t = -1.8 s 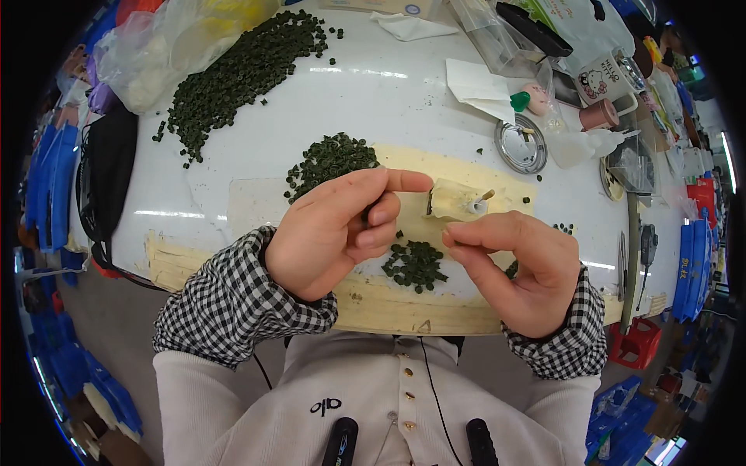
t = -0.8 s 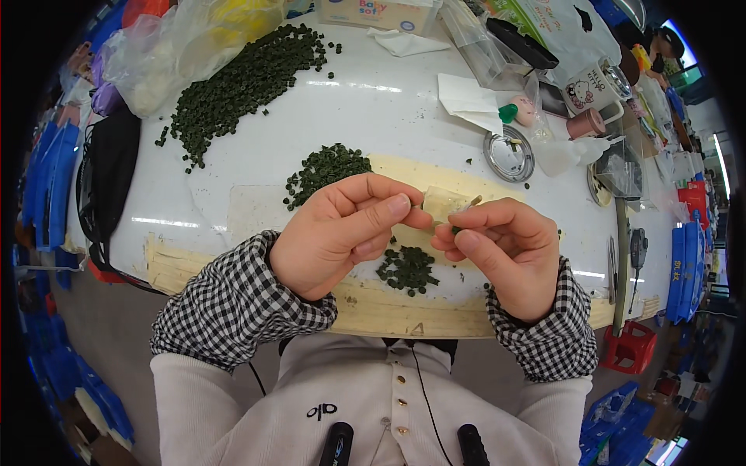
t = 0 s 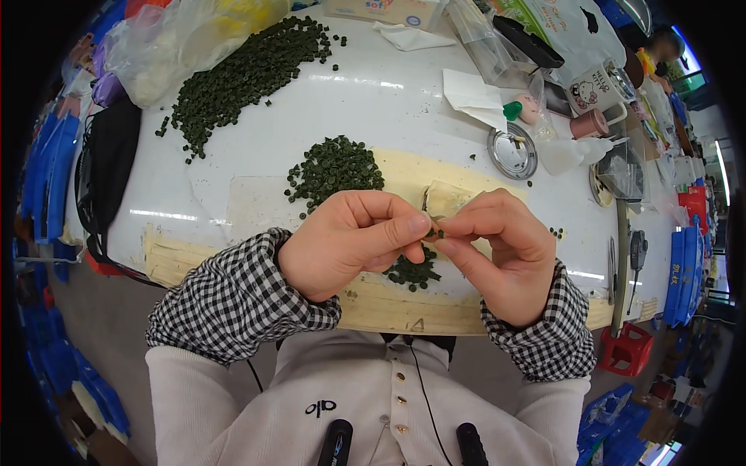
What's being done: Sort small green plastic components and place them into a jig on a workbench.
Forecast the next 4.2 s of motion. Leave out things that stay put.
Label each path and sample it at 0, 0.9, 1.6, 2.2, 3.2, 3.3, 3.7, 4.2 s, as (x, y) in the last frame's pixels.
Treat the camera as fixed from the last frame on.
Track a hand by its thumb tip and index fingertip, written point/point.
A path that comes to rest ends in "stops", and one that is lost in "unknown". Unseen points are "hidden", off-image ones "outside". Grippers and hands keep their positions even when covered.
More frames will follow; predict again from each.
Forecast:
small dark green plastic cap: (439, 234) (433, 228) (442, 225) (432, 210) stops
small dark green plastic cylinder: hidden (428, 228) (437, 225) (426, 210) stops
left hand: (413, 215)/(424, 234) (418, 219)/(419, 238) (423, 239)/(432, 219) (404, 221)/(412, 204) (400, 221)/(409, 204) (400, 221)/(408, 203) (399, 216)/(408, 198) (405, 220)/(414, 201)
right hand: (449, 245)/(443, 224) (441, 245)/(435, 222) (450, 242)/(448, 218) (449, 243)/(440, 214) (446, 246)/(432, 216) (448, 244)/(435, 214) (504, 204)/(508, 183) (498, 200)/(499, 189)

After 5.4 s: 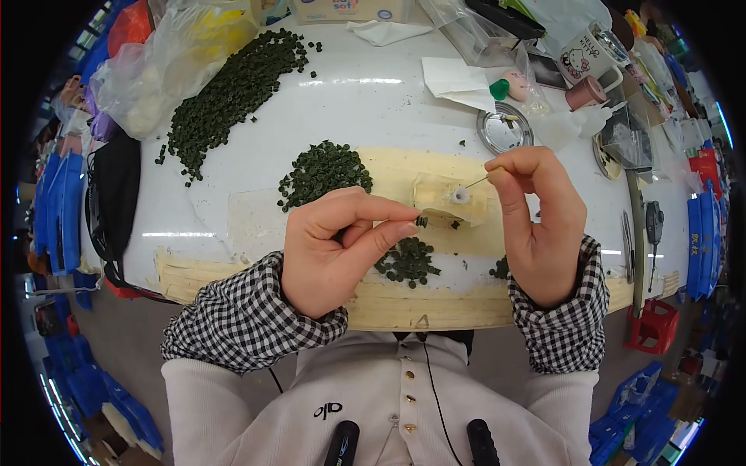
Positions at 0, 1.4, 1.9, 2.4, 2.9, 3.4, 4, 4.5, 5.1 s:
thin needle applicator with tan handle: (485, 177) (464, 183) stops
small dark green plastic cap: (423, 221) (413, 205) (414, 205) (409, 206) (412, 205) (425, 259) hidden hidden hidden
small dark green plastic cylinder: (418, 221) (408, 205) (408, 206) (404, 206) (407, 206) (423, 258) hidden hidden hidden
left hand: (398, 233)/(405, 216) (393, 217)/(398, 202) (393, 221)/(397, 200) (392, 221)/(396, 204) (390, 220)/(394, 199) (410, 264)/(415, 252) (362, 171)/(383, 168) (383, 184)/(417, 188) (421, 251)/(435, 257)
right hand: (499, 176)/(501, 169) (446, 243)/(420, 197) (443, 247)/(414, 206) (436, 252)/(408, 219) (443, 247)/(411, 208) (564, 189)/(563, 173) (548, 213)/(552, 209) (534, 225)/(525, 208) (457, 249)/(445, 229)

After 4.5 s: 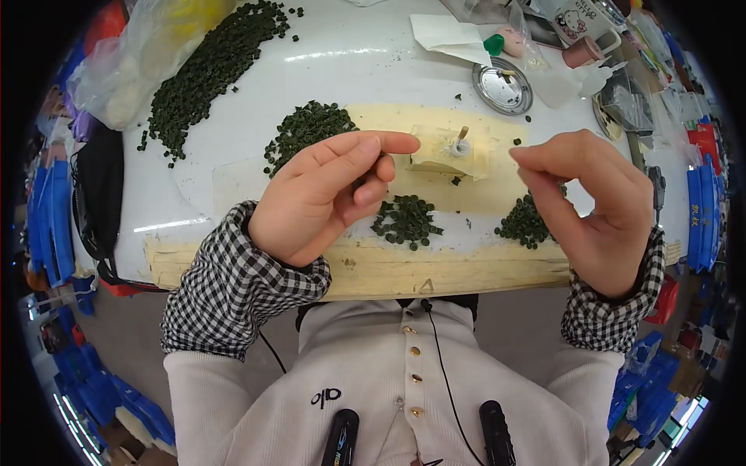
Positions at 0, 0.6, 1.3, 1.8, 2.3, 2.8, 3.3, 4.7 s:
small dark green plastic cap: hidden (437, 195) (437, 183) (435, 177) (420, 183) (411, 183) (410, 185) (439, 169)
left hand: (369, 140)/(407, 144) (416, 208)/(432, 215) (372, 161)/(391, 156) (364, 154)/(380, 160) (388, 184)/(390, 173) (387, 183)/(401, 172) (392, 193)/(408, 174) (379, 173)/(394, 156)
right hand: (537, 176)/(527, 157) (456, 204)/(441, 181) (442, 202)/(431, 176) (442, 197)/(428, 171) (436, 195)/(431, 178) (432, 195)/(432, 179) (430, 192)/(427, 176) (446, 184)/(429, 158)

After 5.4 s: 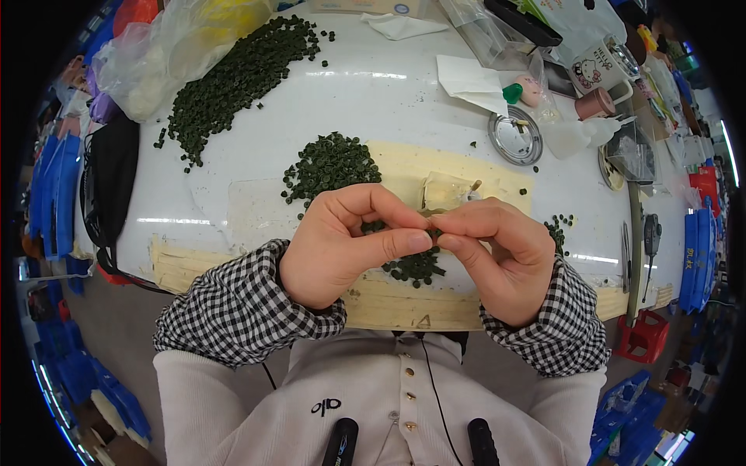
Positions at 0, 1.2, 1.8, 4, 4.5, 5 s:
small dark green plastic cap: (437, 233) (424, 197) hidden (420, 192) (423, 197) (426, 210)
small dark green plastic cylinder: (431, 234) (420, 197) hidden (416, 192) (419, 197) (424, 210)
left hand: (420, 241)/(416, 226) (399, 205)/(405, 191) (370, 155)/(392, 153) (392, 193)/(405, 183) (397, 197)/(409, 187) (404, 211)/(411, 201)
right hand: (448, 243)/(439, 224) (450, 235)/(436, 199) (433, 350)/(433, 353) unknown

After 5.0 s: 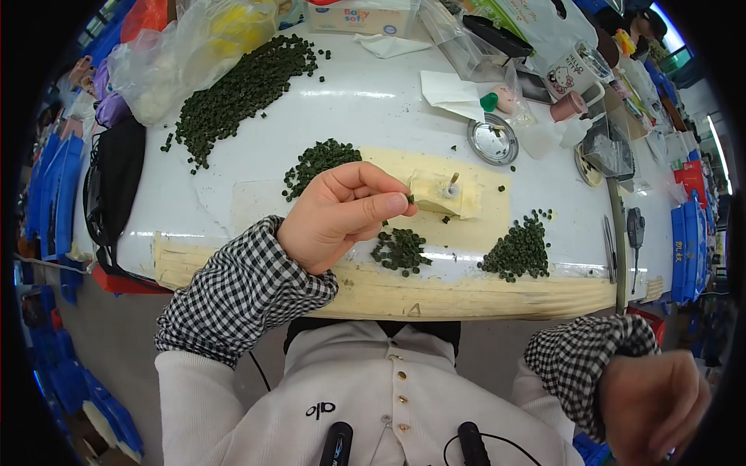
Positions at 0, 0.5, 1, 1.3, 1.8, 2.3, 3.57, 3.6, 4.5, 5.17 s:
thin needle applicator with tan handle: (453, 179) (453, 179) (453, 179) (453, 179) (453, 179) (453, 179) (471, 199) (464, 202) (471, 175) (455, 179)
small dark green plastic cap: (411, 199) (433, 206) (424, 211) (420, 199) (416, 196) (416, 194) (425, 214) (425, 214) (424, 214) (413, 189)
small dark green plastic cylinder: (409, 199) (430, 206) (421, 211) (415, 200) (412, 196) (412, 195) (420, 214) (421, 214) (419, 214) (409, 189)
left hand: (392, 201)/(398, 192) (416, 211)/(417, 201) (408, 223)/(412, 207) (399, 215)/(406, 196) (396, 209)/(408, 188) (395, 211)/(402, 190) (404, 225)/(413, 206) (405, 226)/(414, 206) (401, 227)/(411, 207) (396, 203)/(403, 183)

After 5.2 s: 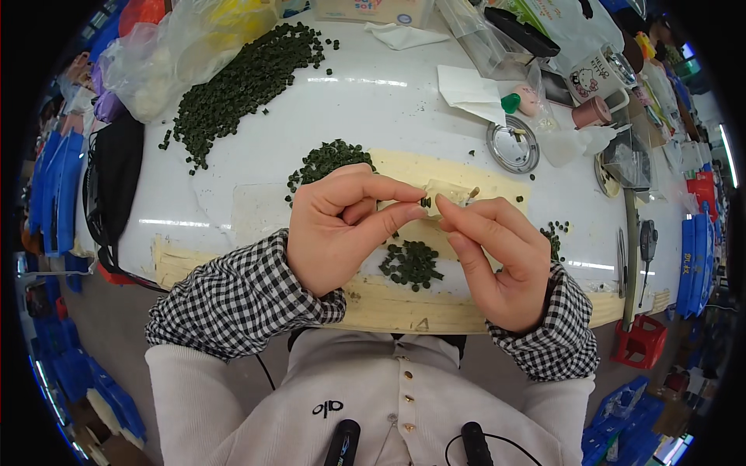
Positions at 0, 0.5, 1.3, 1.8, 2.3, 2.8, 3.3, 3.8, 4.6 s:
small dark green plastic cap: (428, 203) (427, 205) (429, 208) (428, 209) (428, 210) (414, 255) hidden hidden hidden
small dark green plastic cylinder: (423, 203) (422, 205) (424, 208) (423, 210) (423, 210) (412, 255) hidden hidden hidden
right hand: (457, 239)/(444, 200) (448, 245)/(433, 209) (452, 247)/(435, 210) (449, 247)/(432, 209) (449, 248)/(431, 210) (489, 223)/(482, 191) (561, 198)/(557, 192) (539, 231)/(546, 231) (546, 226)/(550, 222)

